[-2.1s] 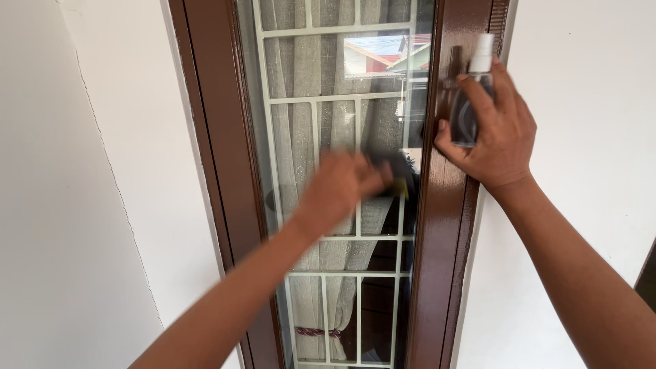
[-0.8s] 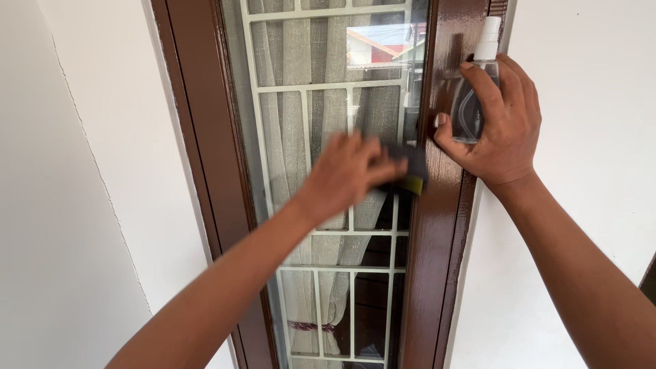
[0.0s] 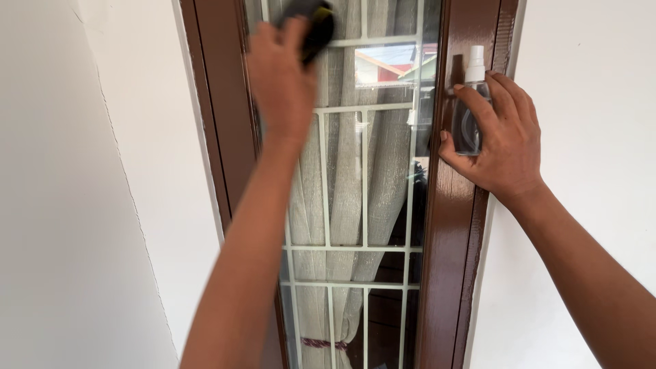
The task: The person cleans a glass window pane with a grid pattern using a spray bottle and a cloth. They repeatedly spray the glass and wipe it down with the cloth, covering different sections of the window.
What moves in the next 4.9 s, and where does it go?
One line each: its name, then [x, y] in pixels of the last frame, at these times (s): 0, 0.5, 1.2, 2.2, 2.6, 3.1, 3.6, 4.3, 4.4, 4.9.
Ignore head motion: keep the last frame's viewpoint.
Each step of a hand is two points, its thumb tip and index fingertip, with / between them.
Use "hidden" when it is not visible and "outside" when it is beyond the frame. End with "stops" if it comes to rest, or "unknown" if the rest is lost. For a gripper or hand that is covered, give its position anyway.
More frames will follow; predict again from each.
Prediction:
dark grey and yellow folded cloth: [311, 29] [328, 44] [397, 7] [343, 168] outside [378, 184] [348, 15] [295, 105] [294, 109] [435, 145]
clear spray bottle with white nozzle: [472, 108] [476, 39] [474, 39] [471, 45] [470, 38] [481, 44] [478, 50] [482, 195] [478, 194] [473, 191]
left hand: [307, 65]/[301, 27] [319, 80]/[319, 41] [373, 38]/[386, 9] [328, 172]/[352, 158] [282, 1]/outside [355, 186]/[388, 171] [339, 56]/[338, 13] [307, 133]/[292, 104] [297, 134]/[282, 108] [431, 177]/[423, 144]
right hand: [444, 131]/[463, 91] [448, 66]/[468, 24] [447, 63]/[467, 21] [449, 71]/[466, 34] [449, 66]/[464, 27] [459, 71]/[476, 31] [456, 77]/[473, 33] [459, 209]/[473, 177] [458, 210]/[471, 177] [452, 213]/[464, 173]

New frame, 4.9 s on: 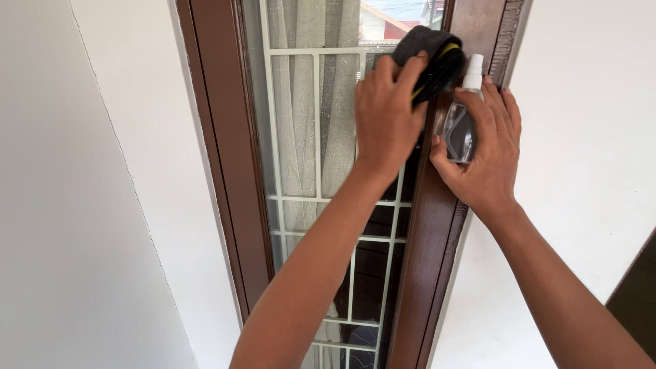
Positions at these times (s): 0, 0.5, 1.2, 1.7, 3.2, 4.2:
dark grey and yellow folded cloth: [430, 62] [272, 72] [405, 91] [346, 104] [295, 144] [390, 174]
clear spray bottle with white nozzle: [464, 115] [454, 113] [457, 125] [443, 144] [438, 177] [444, 196]
left hand: [422, 100]/[417, 60] [280, 101]/[265, 72] [414, 121]/[396, 93] [353, 131]/[339, 103] [306, 165]/[290, 143] [388, 200]/[377, 176]
right hand: [439, 139]/[458, 94] [431, 142]/[446, 94] [432, 152]/[452, 105] [421, 165]/[434, 131] [418, 193]/[426, 162] [424, 211]/[435, 183]

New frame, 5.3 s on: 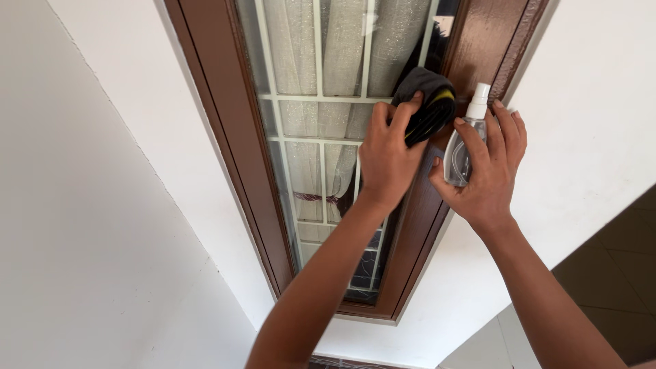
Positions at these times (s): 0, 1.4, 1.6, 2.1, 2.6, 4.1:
dark grey and yellow folded cloth: [425, 103] [395, 145] [344, 141] [298, 143] [408, 163] [357, 171]
clear spray bottle with white nozzle: [466, 140] [445, 172] [429, 172] [421, 175] [444, 174] [431, 196]
left hand: [426, 132]/[415, 103] [396, 165]/[384, 146] [349, 162]/[334, 145] [313, 160]/[292, 147] [403, 187]/[395, 162] [359, 194]/[345, 172]
right hand: [437, 156]/[459, 122] [420, 184]/[438, 155] [407, 185]/[421, 158] [402, 189]/[413, 161] [419, 189]/[437, 158] [405, 208]/[423, 180]

